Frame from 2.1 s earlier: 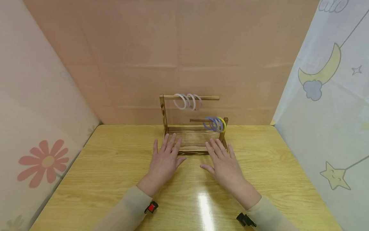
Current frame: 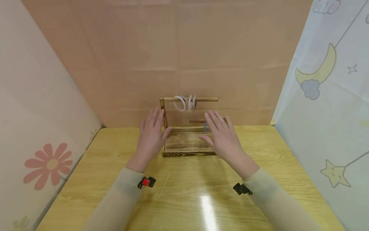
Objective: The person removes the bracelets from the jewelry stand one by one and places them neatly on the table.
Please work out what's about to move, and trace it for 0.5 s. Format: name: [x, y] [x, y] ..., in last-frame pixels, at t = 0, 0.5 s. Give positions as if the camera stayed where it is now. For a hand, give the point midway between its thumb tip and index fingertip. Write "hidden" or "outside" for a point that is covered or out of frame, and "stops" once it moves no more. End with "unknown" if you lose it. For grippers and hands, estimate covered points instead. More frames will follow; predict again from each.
left hand: [169, 119] [168, 110]

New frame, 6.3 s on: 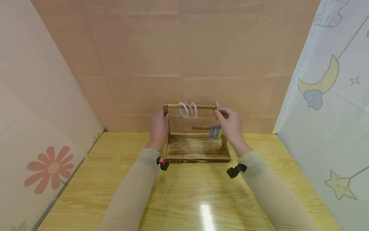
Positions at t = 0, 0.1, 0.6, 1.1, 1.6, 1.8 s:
smoky brown translucent bangle: hidden [218, 109] [224, 109] [230, 111] [231, 115] [228, 118]

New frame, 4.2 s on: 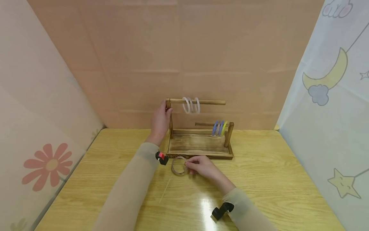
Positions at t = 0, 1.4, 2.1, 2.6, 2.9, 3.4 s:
right hand: [187, 166] [187, 168] [187, 169] [187, 168] [188, 162] [196, 142]

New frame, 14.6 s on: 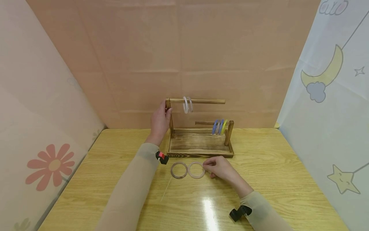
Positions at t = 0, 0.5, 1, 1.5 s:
right hand: [206, 168] [206, 165] [204, 153] [206, 133]

